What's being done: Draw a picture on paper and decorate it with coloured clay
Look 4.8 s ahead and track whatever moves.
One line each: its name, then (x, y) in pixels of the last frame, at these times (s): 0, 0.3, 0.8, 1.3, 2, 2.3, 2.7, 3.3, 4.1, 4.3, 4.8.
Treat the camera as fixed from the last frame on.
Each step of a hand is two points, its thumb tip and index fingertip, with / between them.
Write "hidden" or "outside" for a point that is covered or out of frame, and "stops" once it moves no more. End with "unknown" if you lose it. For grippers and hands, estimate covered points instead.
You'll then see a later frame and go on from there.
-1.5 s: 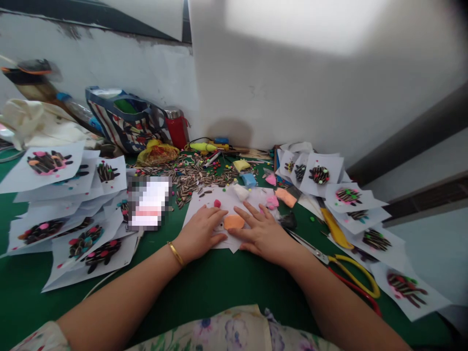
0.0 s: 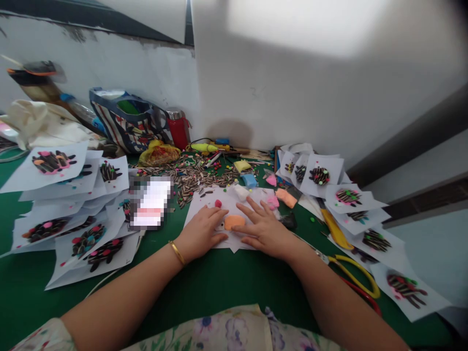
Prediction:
left hand: (225, 235)/(229, 212) (225, 235)/(230, 213) (227, 234)/(236, 229) (229, 237)/(246, 229) (231, 235)/(244, 225) (226, 234)/(243, 222) (221, 233)/(240, 220) (220, 232)/(231, 212) stops
right hand: (244, 238)/(233, 228) (245, 235)/(235, 224) (250, 240)/(238, 229) (256, 230)/(246, 223) (250, 231)/(241, 220) (250, 229)/(242, 219) (251, 228)/(241, 215) (245, 228)/(235, 218) (239, 227)/(230, 216) (238, 228)/(228, 217) (236, 228)/(227, 219)

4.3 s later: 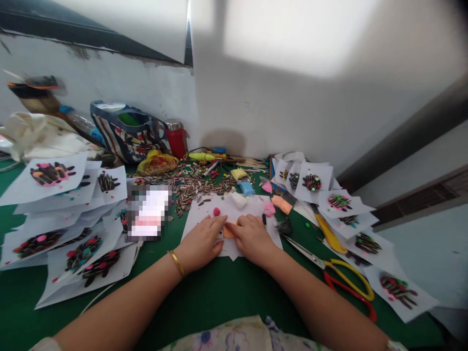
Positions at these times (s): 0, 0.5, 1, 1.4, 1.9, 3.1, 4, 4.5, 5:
left hand: (220, 240)/(230, 219) (219, 240)/(229, 218) (219, 241)/(229, 218) (219, 241)/(229, 218) (220, 240)/(230, 217) (225, 241)/(236, 231) (223, 242)/(234, 231) stops
right hand: (237, 236)/(227, 225) (235, 236)/(226, 227) (232, 237)/(224, 231) (232, 237)/(223, 231) (235, 235)/(226, 224) (250, 233)/(240, 225) (247, 235)/(246, 234) (261, 216)/(257, 216) (283, 206)/(282, 196)

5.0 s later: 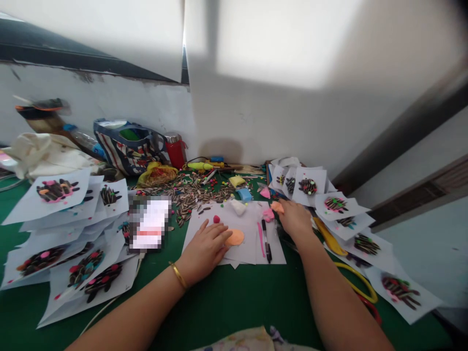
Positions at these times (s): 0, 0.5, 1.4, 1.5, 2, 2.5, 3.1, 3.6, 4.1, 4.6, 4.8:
orange clay block in clear wrapper: (278, 208) (240, 231) (234, 240) (234, 240) (234, 248) (233, 246) (234, 247) (235, 246) (240, 240) (266, 212) (273, 216)
left hand: (227, 247)/(234, 235) (221, 235)/(224, 231) (231, 244)/(234, 239) (231, 242)/(232, 239) (230, 245)/(232, 246) (232, 244)/(230, 246) (229, 245)/(232, 248) (231, 248)/(233, 251) (231, 247)/(239, 243) (224, 229)/(224, 225) (224, 231)/(220, 231)
right hand: (282, 211)/(280, 201) (242, 236)/(234, 222) (236, 243)/(230, 243) (233, 245)/(228, 240) (231, 248)/(232, 247) (229, 248)/(229, 243) (230, 251)/(229, 244) (229, 250)/(227, 245) (229, 247)/(224, 241) (266, 214)/(265, 198) (243, 235)/(237, 220)

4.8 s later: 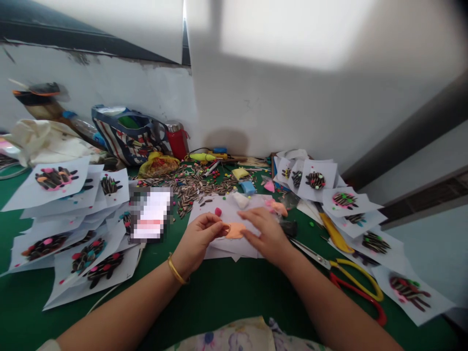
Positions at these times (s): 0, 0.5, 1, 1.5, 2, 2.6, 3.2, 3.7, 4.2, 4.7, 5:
small pinch of orange clay: (224, 226) (231, 229) (229, 233) hidden hidden hidden hidden hidden (231, 229) (247, 220) (247, 223)
left hand: (225, 223)/(221, 224) (232, 230)/(230, 229) (232, 232)/(226, 230) (191, 210)/(222, 209) (195, 210)/(228, 212) (195, 210)/(230, 210) (203, 215)/(239, 214) (207, 216)/(246, 224) (234, 234)/(235, 236) (222, 227)/(221, 218) (227, 247)/(235, 225)
right hand: (244, 228)/(239, 212) (233, 236)/(229, 233) (230, 241)/(225, 236) (200, 294)/(198, 240) (205, 294)/(205, 232) (209, 280)/(211, 224) (211, 276)/(217, 220) (228, 242)/(220, 236) (232, 236)/(227, 224) (248, 221)/(246, 220) (252, 224)/(248, 222)

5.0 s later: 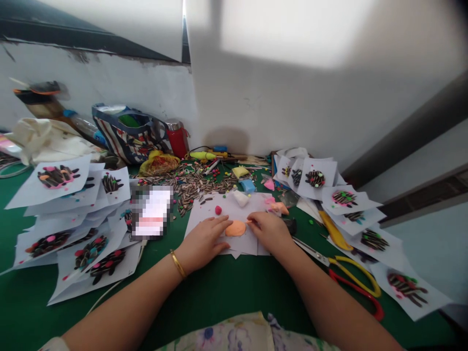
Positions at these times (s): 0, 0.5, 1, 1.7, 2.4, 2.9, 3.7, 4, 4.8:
small white paper with drawing: (237, 244) (242, 244) (247, 245) (254, 247) (259, 248) (265, 249) (268, 250) stops
flattened orange clay patch: (235, 228) (238, 232) (241, 234) (249, 233) (254, 237) hidden hidden hidden hidden
left hand: (227, 244)/(235, 223) (237, 249)/(239, 230) (246, 250)/(245, 233) (248, 239)/(248, 228) (249, 238)/(249, 227) (249, 240)/(250, 227) (247, 248)/(252, 229) (249, 249)/(252, 229) (251, 264)/(255, 237)
right hand: (252, 222)/(247, 220) (245, 222)/(242, 221) (245, 222)/(245, 226) (256, 232)/(241, 221) (258, 239)/(244, 227) (262, 242)/(247, 228) stops

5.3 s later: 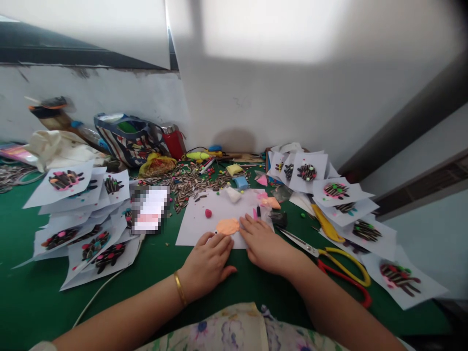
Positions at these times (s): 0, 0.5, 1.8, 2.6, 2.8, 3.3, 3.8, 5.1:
small white paper with drawing: (236, 239) (237, 239) (226, 232) stops
left hand: (236, 271)/(237, 245) (235, 271)/(235, 245) (234, 264)/(228, 241) (230, 262)/(227, 242) (230, 261)/(227, 244) (230, 261)/(227, 242) (229, 260)/(226, 244) (230, 260)/(225, 246)
right hand: (250, 249)/(239, 229) (250, 251)/(238, 230) (241, 241)/(229, 230) (238, 241)/(227, 229) (235, 243)/(226, 227) unknown

